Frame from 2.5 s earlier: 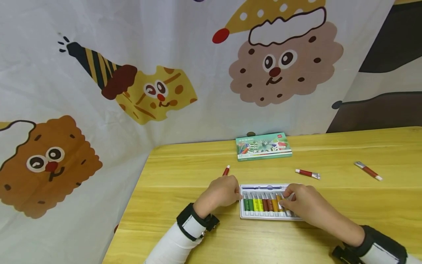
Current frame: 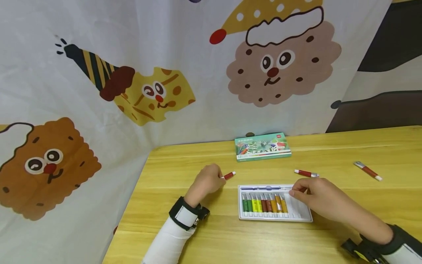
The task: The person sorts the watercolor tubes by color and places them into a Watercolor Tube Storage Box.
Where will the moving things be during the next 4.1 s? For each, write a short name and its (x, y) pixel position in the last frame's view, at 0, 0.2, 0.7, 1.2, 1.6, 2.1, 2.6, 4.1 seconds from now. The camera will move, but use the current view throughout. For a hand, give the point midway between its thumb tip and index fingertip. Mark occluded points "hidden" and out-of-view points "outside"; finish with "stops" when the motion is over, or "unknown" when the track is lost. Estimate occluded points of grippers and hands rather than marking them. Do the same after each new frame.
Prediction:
red paint tube: (228, 176) (239, 170) (269, 189) (274, 199) (290, 182) (291, 193) (290, 205) (289, 205)
left hand: (226, 182) (238, 179) (267, 195) (275, 203) (246, 192) (237, 203) stops
right hand: (293, 195) (291, 191) (283, 193) (281, 202) (290, 188) (290, 194) (287, 204) (293, 211)

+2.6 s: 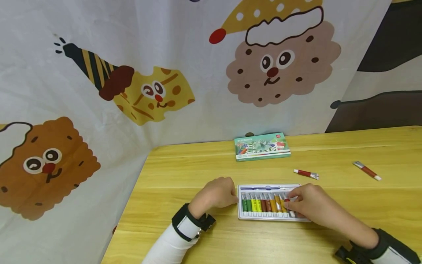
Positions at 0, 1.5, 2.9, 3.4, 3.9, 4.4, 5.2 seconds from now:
orange-red paint tube: (367, 171) (367, 171) (367, 171) (368, 169) (367, 169) (352, 158) (307, 183)
right hand: (287, 204) (292, 211) (357, 159) (371, 176) (371, 175) (350, 161) (307, 183)

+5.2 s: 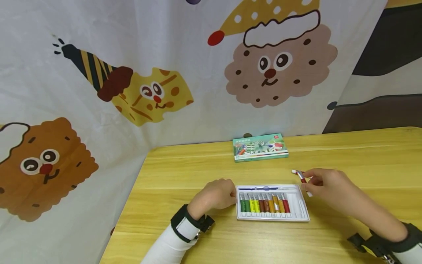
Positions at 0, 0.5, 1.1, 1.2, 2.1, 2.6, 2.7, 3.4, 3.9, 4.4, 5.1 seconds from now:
orange-red paint tube: (305, 183) (294, 199) (292, 204) stops
crimson paint tube: (303, 174) (303, 174) (303, 174) (303, 174) (303, 174) (303, 174) (303, 173) (303, 172) (302, 170) (298, 186) (297, 202)
right hand: (304, 184) (293, 201) (290, 204) (290, 204) (296, 212) (300, 186) (303, 180) (308, 175) (305, 175) (299, 190) (299, 206)

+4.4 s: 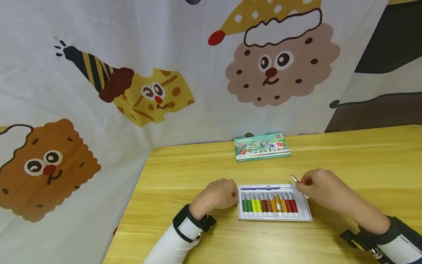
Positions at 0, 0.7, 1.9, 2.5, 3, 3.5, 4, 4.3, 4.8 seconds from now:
crimson paint tube: (300, 186) (299, 202) (299, 205) stops
left hand: (237, 203) (237, 203) (237, 203) (237, 204) (237, 203) (240, 188) (254, 154) (252, 152) (248, 153)
right hand: (301, 190) (301, 206) (306, 211) (311, 204) stops

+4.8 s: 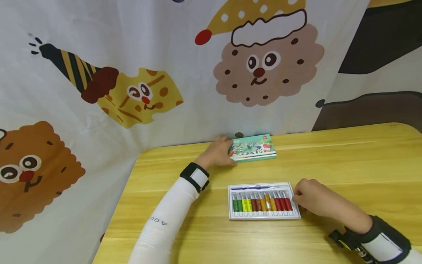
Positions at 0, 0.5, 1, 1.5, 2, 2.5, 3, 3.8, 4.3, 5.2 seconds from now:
ochre yellow paint tube: (273, 204) (280, 203) (296, 196) (305, 188) (306, 182) (305, 182) (295, 180) (290, 182) (289, 182) (276, 185)
red paint tube: (278, 204) (285, 203) (301, 195) (310, 188) (311, 182) (310, 181) (300, 179) (295, 182) (293, 182) (280, 184)
orange-red paint tube: (284, 204) (291, 203) (305, 194) (315, 187) (316, 182) (315, 181) (305, 179) (300, 182) (298, 182) (286, 184)
crimson paint tube: (289, 204) (296, 202) (311, 194) (320, 187) (322, 182) (320, 181) (310, 179) (305, 182) (303, 182) (290, 184)
white paint tray with tubes and brush: (263, 201) (271, 200) (285, 195) (295, 186) (296, 180) (295, 179) (286, 177) (281, 179) (279, 179) (276, 182)
teal watercolor box sleeve: (250, 148) (231, 155) (215, 164) (204, 171) (208, 177) (209, 177) (220, 179) (224, 181) (229, 181) (241, 183)
left hand: (237, 152) (220, 160) (203, 169) (192, 176) (197, 181) (187, 180) (197, 184) (202, 184) (206, 186) (217, 189)
right hand: (298, 203) (305, 201) (318, 193) (328, 185) (330, 182) (329, 181) (318, 179) (313, 180) (310, 180) (297, 182)

